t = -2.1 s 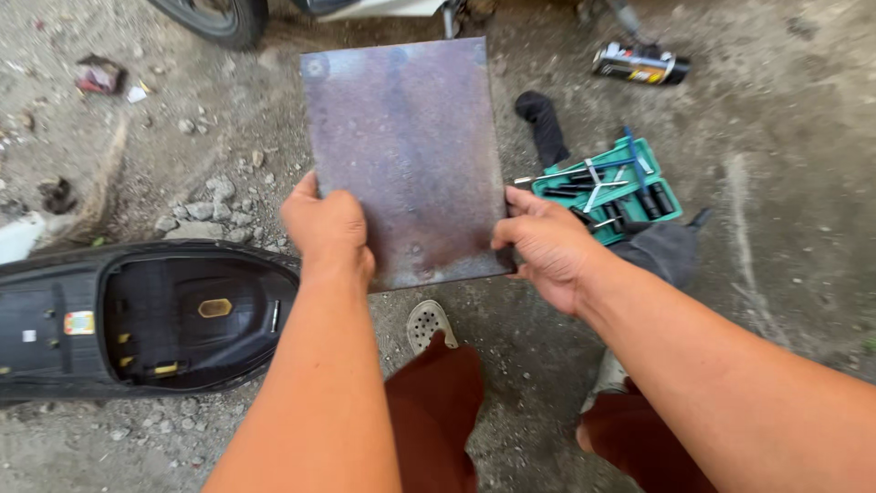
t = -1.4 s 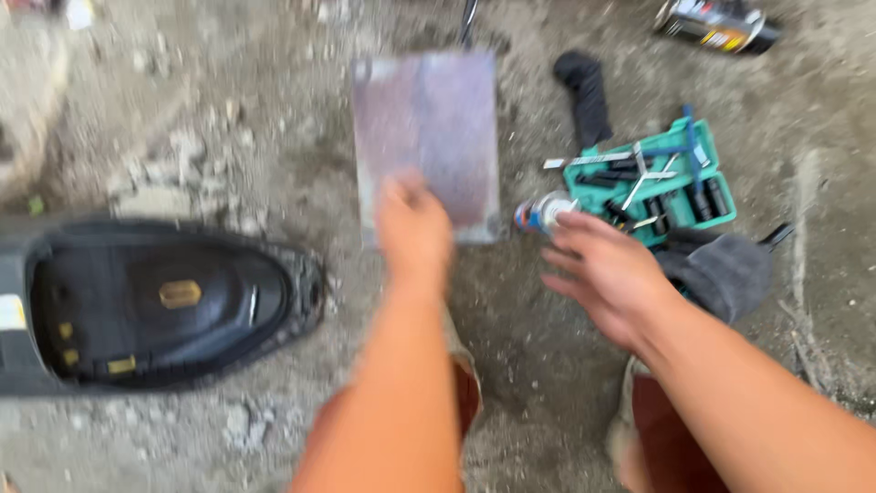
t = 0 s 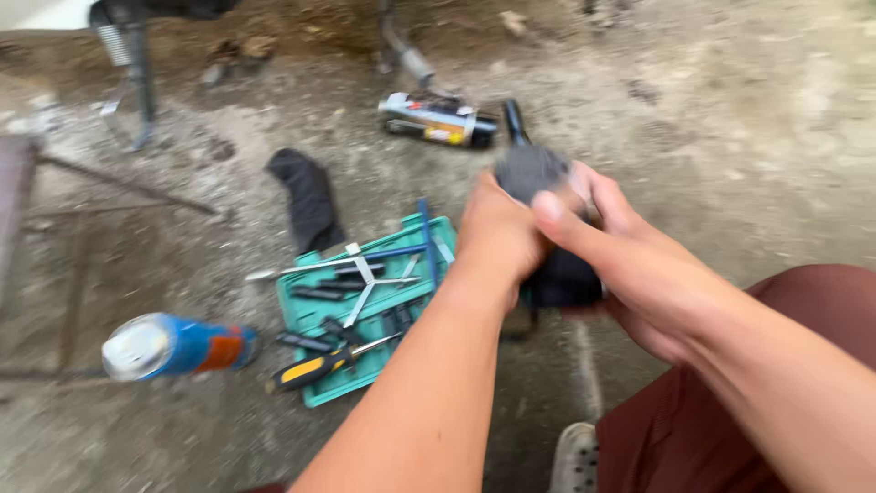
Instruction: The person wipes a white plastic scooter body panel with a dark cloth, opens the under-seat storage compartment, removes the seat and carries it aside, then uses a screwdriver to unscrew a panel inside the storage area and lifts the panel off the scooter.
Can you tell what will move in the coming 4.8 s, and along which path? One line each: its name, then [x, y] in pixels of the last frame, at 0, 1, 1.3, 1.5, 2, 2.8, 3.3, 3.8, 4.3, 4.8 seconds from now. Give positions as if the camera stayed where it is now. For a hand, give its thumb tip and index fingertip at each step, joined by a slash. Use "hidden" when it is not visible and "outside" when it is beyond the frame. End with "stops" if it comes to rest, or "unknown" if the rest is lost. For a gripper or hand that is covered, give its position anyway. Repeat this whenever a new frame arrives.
impact wrench wrapped in grey cloth: [545, 205] [564, 141] stops
teal socket set case: [367, 304] [367, 304] [367, 304] [387, 300] [420, 286] [543, 268] stops
black cloth: [309, 199] [309, 199] [309, 199] [309, 199] [309, 199] [309, 199] [330, 159] [510, 180] [675, 199] [675, 199]
blue and orange spray can: [178, 346] [178, 346] [178, 346] [178, 346] [178, 346] [178, 346] [178, 346] [242, 264] [510, 156] [528, 134]
left hand: [567, 174]/[510, 172] [365, 295]/[364, 288] [327, 360]/[275, 363] [316, 350]/[279, 330] [372, 321]/[342, 323] [430, 295]/[416, 292] [308, 306]/[281, 316] [292, 259]/[224, 246] [524, 199]/[460, 133] [120, 215]/[161, 225]
right hand: [547, 199]/[555, 178] [575, 101]/[603, 65] [475, 269]/[483, 256] [476, 288]/[482, 276] [504, 302]/[519, 279] [531, 257]/[532, 233] [372, 215]/[377, 186] unknown

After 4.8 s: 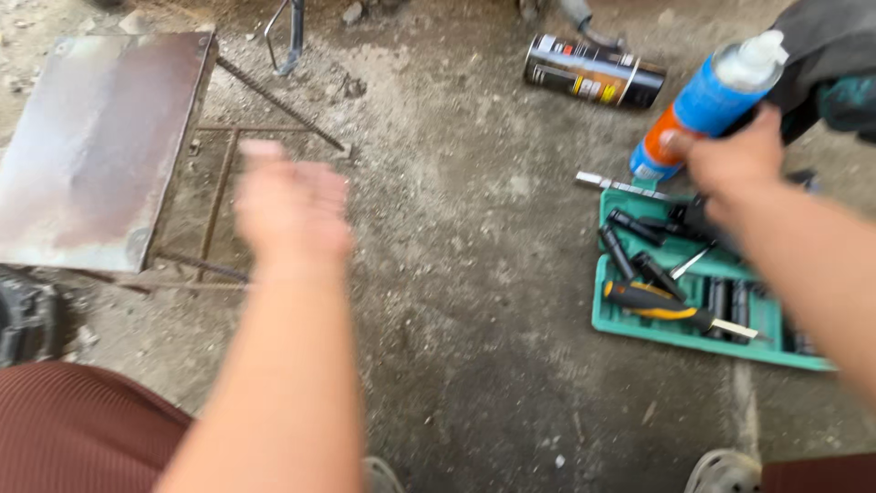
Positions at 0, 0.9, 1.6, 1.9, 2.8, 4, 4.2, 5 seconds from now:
rusty metal stool: [107, 151] [344, 181] hidden hidden hidden hidden hidden hidden
left hand: [258, 150]/[290, 167] [248, 270]/[286, 285] unknown
right hand: [679, 139]/[740, 109] [517, 202]/[513, 183] unknown

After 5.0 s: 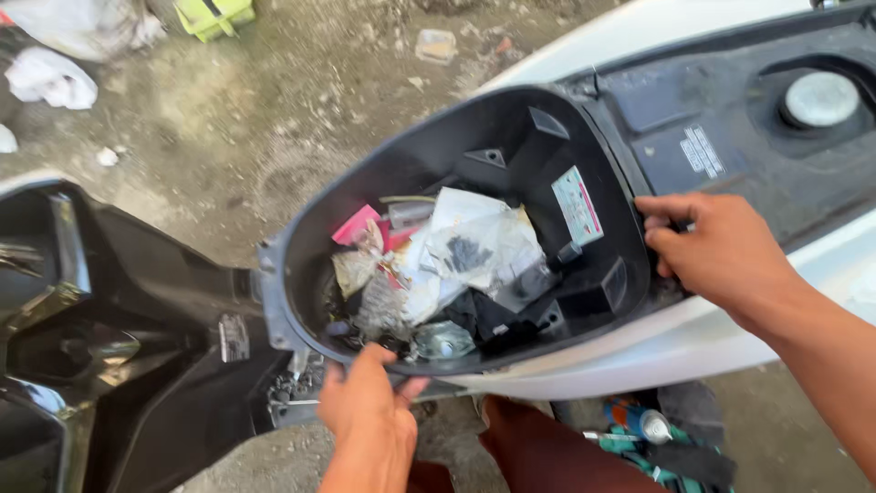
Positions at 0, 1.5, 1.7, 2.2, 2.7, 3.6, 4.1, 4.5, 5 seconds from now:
black and yellow screwdriver: outside outside hidden hidden hidden [670, 477] [678, 491] outside outside
black plastic scooter storage bin: [458, 236] [525, 235] stops
left hand: [386, 350]/[361, 334] [436, 288]/[440, 268] [410, 298]/[423, 278] [475, 377]/[493, 354] outside/[672, 470] [699, 470]/[698, 464] [705, 476]/[702, 467] outside outside
right hand: [656, 243]/[643, 214] [590, 324]/[596, 285] [546, 359]/[555, 323] [583, 491]/[589, 451] outside [679, 490]/[674, 492] outside/[670, 492] outside outside

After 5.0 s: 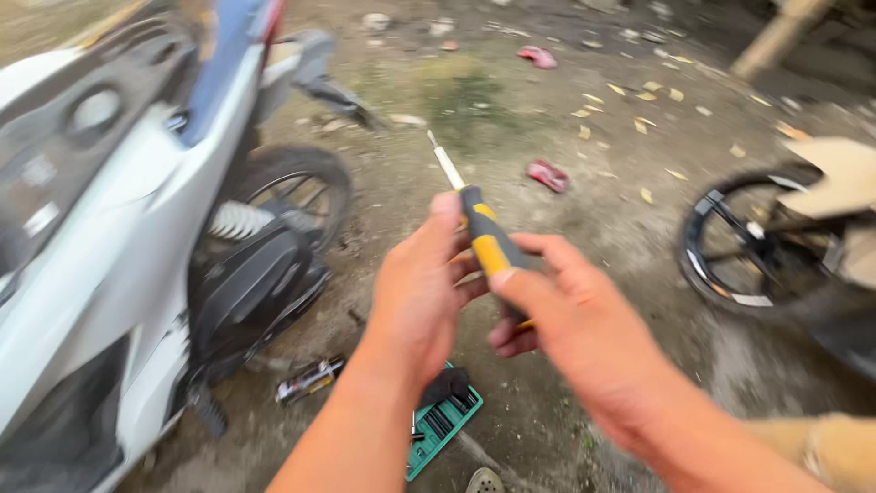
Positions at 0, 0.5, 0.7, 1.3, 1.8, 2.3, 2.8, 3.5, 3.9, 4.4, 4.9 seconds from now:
black and yellow screwdriver: [490, 246] [306, 178] [258, 137] [196, 21] outside [178, 33] [176, 53] [171, 49] [166, 36] [167, 32] [176, 42]
left hand: [446, 208]/[479, 220] [255, 146]/[273, 146] [201, 122]/[231, 123] [210, 109]/[212, 94] [220, 85]/[224, 77] [223, 96]/[233, 89] [228, 102]/[232, 90] [233, 89]/[231, 95] [220, 88]/[225, 86] [222, 88]/[222, 82] [227, 93]/[228, 86]
right hand: [502, 276]/[490, 253] [294, 196]/[313, 175] [225, 143]/[247, 115] [173, 7]/outside outside [150, 21]/outside [134, 54]/[108, 22] [122, 32]/[104, 27] [132, 5]/[111, 7] outside [132, 11]/[109, 5]

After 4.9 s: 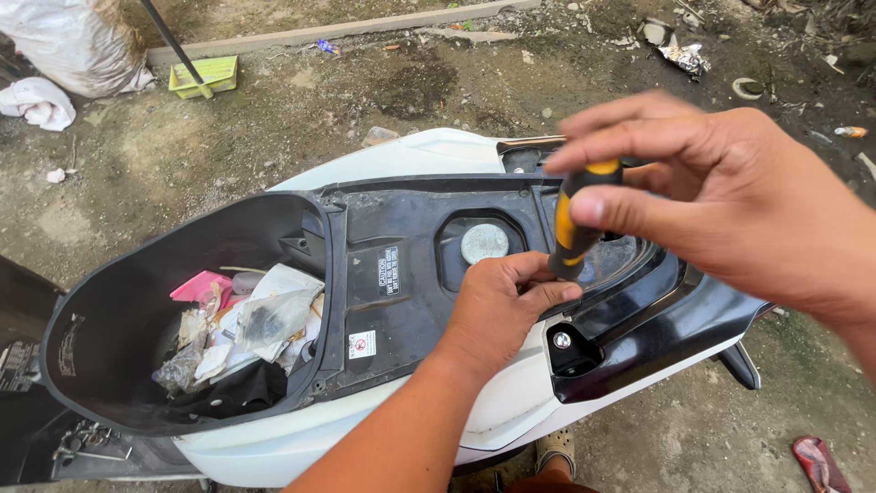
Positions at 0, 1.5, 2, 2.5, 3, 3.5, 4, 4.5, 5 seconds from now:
black and yellow screwdriver: [582, 219] [575, 224] [577, 231] [573, 225] [582, 230] [571, 230] [580, 243] [565, 230] [564, 230]
left hand: [576, 292]/[576, 272] [569, 303]/[571, 287] [578, 313]/[568, 300] [577, 313]/[558, 296] [574, 304]/[570, 295] [574, 305]/[566, 291] [585, 309]/[560, 300] [583, 308]/[561, 299] [579, 307]/[569, 297]
right hand: [590, 200]/[562, 162] [578, 187]/[554, 167] [587, 207]/[567, 176] [588, 199]/[573, 158] [599, 202]/[574, 161] [581, 201]/[560, 175] [567, 211]/[563, 181] [575, 208]/[555, 175] [572, 208]/[544, 175]

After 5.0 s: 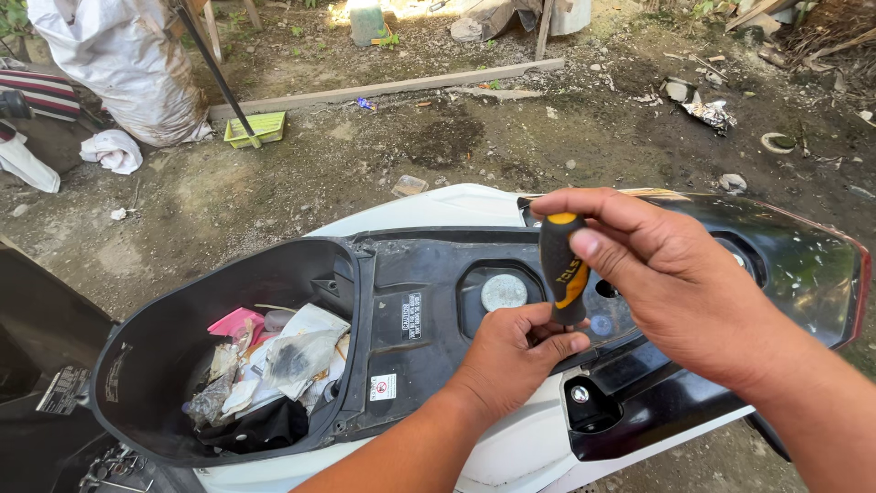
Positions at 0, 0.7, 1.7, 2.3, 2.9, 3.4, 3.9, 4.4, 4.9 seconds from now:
black and yellow screwdriver: [564, 268] [575, 269] [580, 256] [574, 257] [564, 261] [574, 258] [546, 259] [561, 252] [553, 256]
left hand: [585, 342]/[576, 332] [588, 349]/[576, 337] [564, 334]/[574, 327] [561, 329]/[575, 329] [566, 330]/[573, 318] [574, 334]/[583, 322] [578, 336]/[572, 308] [570, 325]/[573, 321] [575, 332]/[573, 322]
right hand: [567, 249]/[541, 219] [572, 259]/[552, 219] [587, 238]/[559, 198] [577, 251]/[555, 202] [577, 237]/[540, 217] [576, 235]/[541, 206] [548, 246]/[516, 193] [563, 224]/[535, 193] [540, 236]/[527, 204]

